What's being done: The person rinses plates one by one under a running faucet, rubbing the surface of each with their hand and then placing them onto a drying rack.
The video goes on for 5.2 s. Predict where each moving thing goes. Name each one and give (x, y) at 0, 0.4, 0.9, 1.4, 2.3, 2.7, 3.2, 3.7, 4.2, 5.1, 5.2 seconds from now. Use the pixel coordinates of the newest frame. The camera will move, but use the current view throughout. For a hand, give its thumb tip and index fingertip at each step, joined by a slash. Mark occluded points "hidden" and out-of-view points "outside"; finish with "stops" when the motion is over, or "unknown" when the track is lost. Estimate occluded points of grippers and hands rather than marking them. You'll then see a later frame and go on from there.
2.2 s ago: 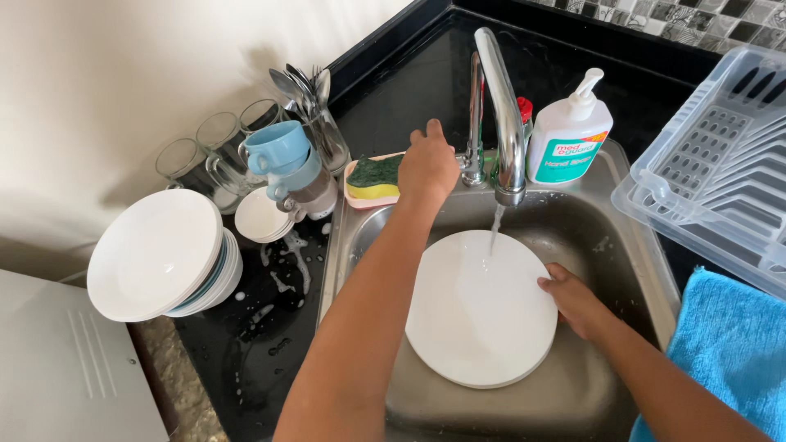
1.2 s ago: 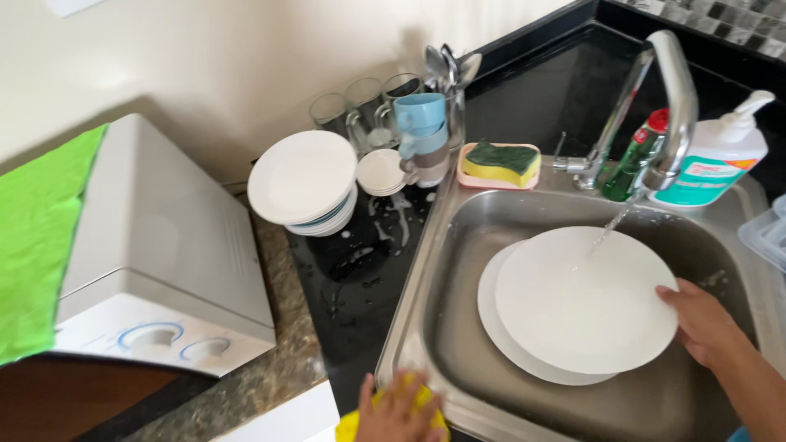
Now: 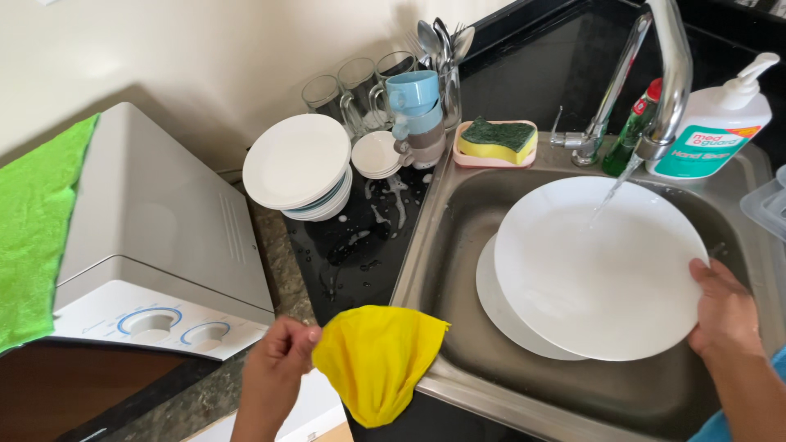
large white plate: (601, 268) (599, 279) (590, 282) (569, 294) (574, 282) (589, 254) (578, 286) (575, 288) (575, 297) (597, 267) (586, 276)
yellow cloth: (378, 359) (382, 347) (317, 290) (324, 287) stops
left hand: (318, 328)/(306, 351) (343, 352)/(342, 337) (385, 263)/(354, 236) (633, 277)/(596, 234) (673, 306)/(660, 263) (560, 356)/(569, 291) (511, 292)/(488, 255) (641, 309)/(634, 259) (650, 323)/(651, 276) (598, 289)/(590, 234) (590, 272)/(570, 220)
right hand: (696, 260)/(709, 260) (686, 272)/(704, 270) (685, 266)/(692, 263) (657, 263)/(651, 261) (678, 264)/(666, 259) (706, 249)/(675, 242) (664, 262)/(662, 259) (663, 250)/(655, 245) (668, 262)/(650, 264) (697, 299)/(696, 295) (690, 299)/(679, 288)

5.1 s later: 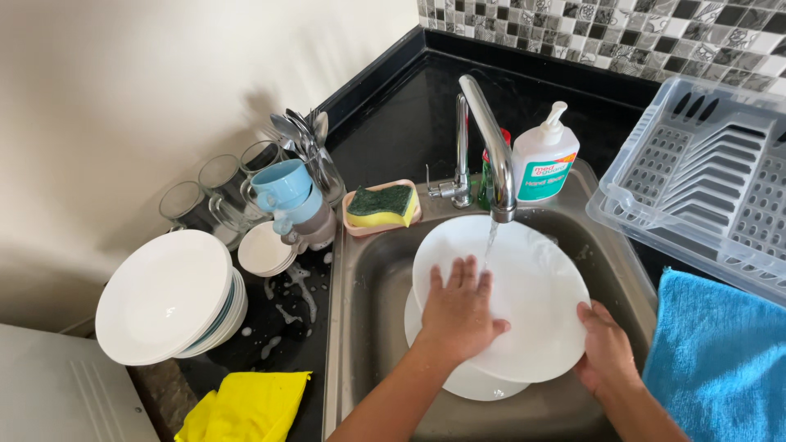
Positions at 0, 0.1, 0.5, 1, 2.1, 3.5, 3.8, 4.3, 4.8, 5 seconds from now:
large white plate: (501, 298) (495, 312) (485, 326) (480, 336) (479, 330) (501, 303) (488, 298) (471, 292) (444, 285) (456, 286)
left hand: (508, 323)/(485, 271) (497, 308)/(465, 262) (544, 360)/(536, 305) (504, 299)/(472, 261) (441, 320)/(408, 280) (450, 319)/(452, 306) (430, 291)/(432, 300) (384, 302)/(383, 307) (357, 312)/(360, 303) (371, 311)/(373, 307)
right hand: (583, 306)/(582, 298) (578, 309)/(568, 299) (564, 303)/(557, 296) (559, 304)/(547, 302) (556, 305)/(556, 303) (575, 284)/(541, 301) (581, 289)/(562, 289) (579, 297)/(559, 281) (564, 294)/(541, 288) (568, 296)/(556, 283)

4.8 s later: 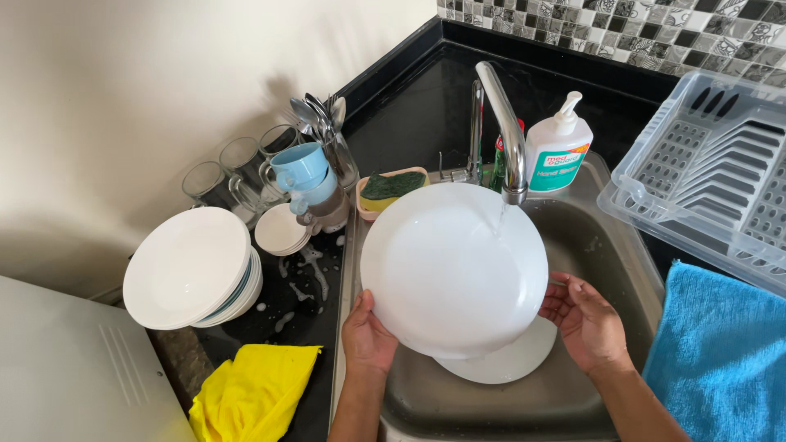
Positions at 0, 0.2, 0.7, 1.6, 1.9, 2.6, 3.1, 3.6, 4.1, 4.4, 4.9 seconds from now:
large white plate: (454, 270) (467, 271) (521, 276) (498, 288) (484, 301) (502, 330) (497, 318) (497, 314) (497, 316) (503, 318) (508, 300)
left hand: (370, 293)/(372, 284) (382, 292)/(384, 289) (426, 287)/(432, 284) (419, 293)/(421, 294) (403, 304)/(404, 308) (453, 387)/(468, 382) (489, 311)/(460, 270) (523, 286)/(500, 247) (483, 279)/(449, 246) (561, 332)/(554, 284) (532, 319)/(530, 274)
right hand: (574, 283)/(551, 277) (578, 284)/(566, 271) (454, 312)/(433, 267) (445, 355)/(431, 307) (557, 254)/(559, 231) (568, 304)/(551, 299) (576, 298)/(578, 294) (580, 294)/(581, 291) (577, 295)/(578, 290) (586, 297)/(583, 289) (596, 292)/(598, 285)

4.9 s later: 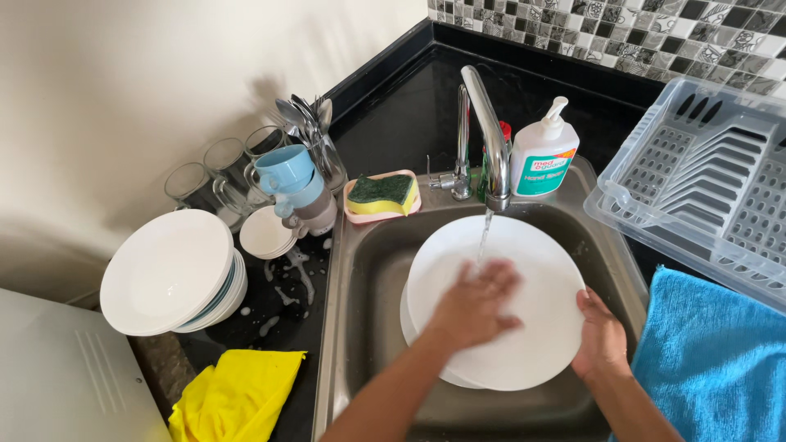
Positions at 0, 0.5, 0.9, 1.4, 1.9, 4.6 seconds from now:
large white plate: (496, 302) (477, 317) (502, 310) (508, 298) (475, 302) (721, 94)
left hand: (519, 321)/(518, 276) (397, 301)/(410, 299) (430, 296)/(436, 288) (440, 273)/(436, 266) (392, 298)/(405, 294) (396, 307)/(400, 301)
right hand: (582, 295)/(585, 287) (538, 291)/(551, 254) (441, 312)/(436, 279) (486, 286)/(498, 251) (523, 254)/(535, 207) (701, 100)/(692, 76)

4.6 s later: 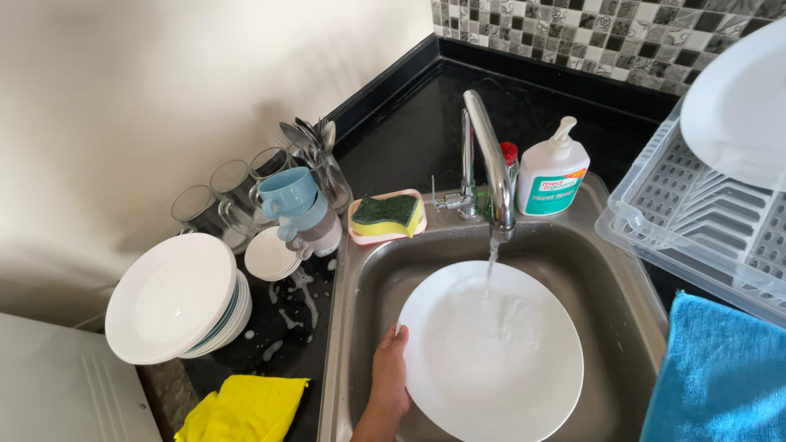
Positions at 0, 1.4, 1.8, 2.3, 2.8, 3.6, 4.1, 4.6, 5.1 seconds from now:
large white plate: (490, 351) (489, 343) (494, 342) (479, 340) (479, 343) (483, 351) (487, 325) (483, 337) (493, 310)
left hand: (404, 328)/(407, 321) (406, 305)/(416, 309) (527, 344)/(503, 302) (534, 337)/(508, 285) (513, 293)/(481, 260) (532, 346)/(509, 289) (572, 389)/(566, 333) (469, 320)/(437, 276) (485, 406)/(507, 373)
right hand: (719, 114)/(708, 89) (555, 299)/(544, 297) (563, 297)/(555, 302) (553, 297)/(539, 310) (554, 293)/(539, 314) (546, 295)/(539, 314) (574, 287)/(555, 305) (560, 295)/(543, 316) (581, 287)/(560, 299)

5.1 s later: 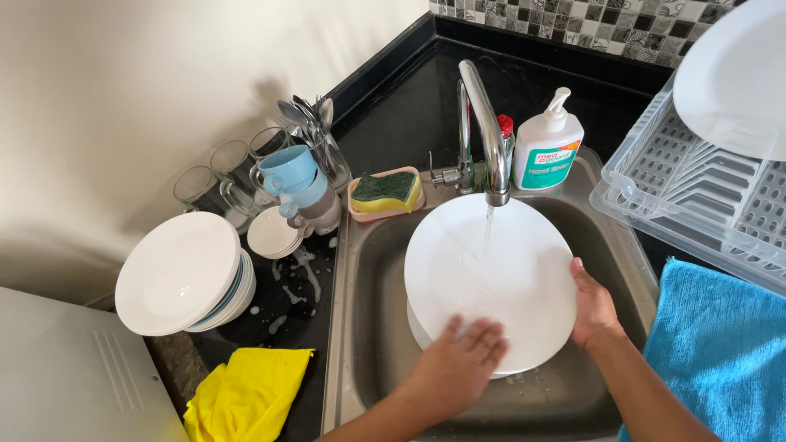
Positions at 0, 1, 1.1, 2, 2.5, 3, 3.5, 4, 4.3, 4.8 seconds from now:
large white plate: (491, 284) (489, 290) (491, 291) (480, 275) (434, 268) (485, 296) (500, 296) (503, 298) (492, 295) (493, 286)
left hand: (484, 372)/(505, 341) (420, 291)/(425, 290) (415, 290)/(421, 283) (397, 293)/(399, 282) (358, 299)/(358, 285) (409, 312)/(410, 307) (415, 310)/(415, 311) (417, 312)/(416, 308) (412, 309)/(417, 304) (385, 307)/(417, 291)
right hand: (577, 259)/(557, 272) (590, 253)/(567, 269) (598, 254)/(573, 267) (590, 255)/(570, 254) (579, 253)/(554, 269) (482, 290)/(496, 240) (448, 274)/(445, 222) (463, 268)/(461, 219) (500, 289)/(483, 248) (589, 238)/(569, 235)

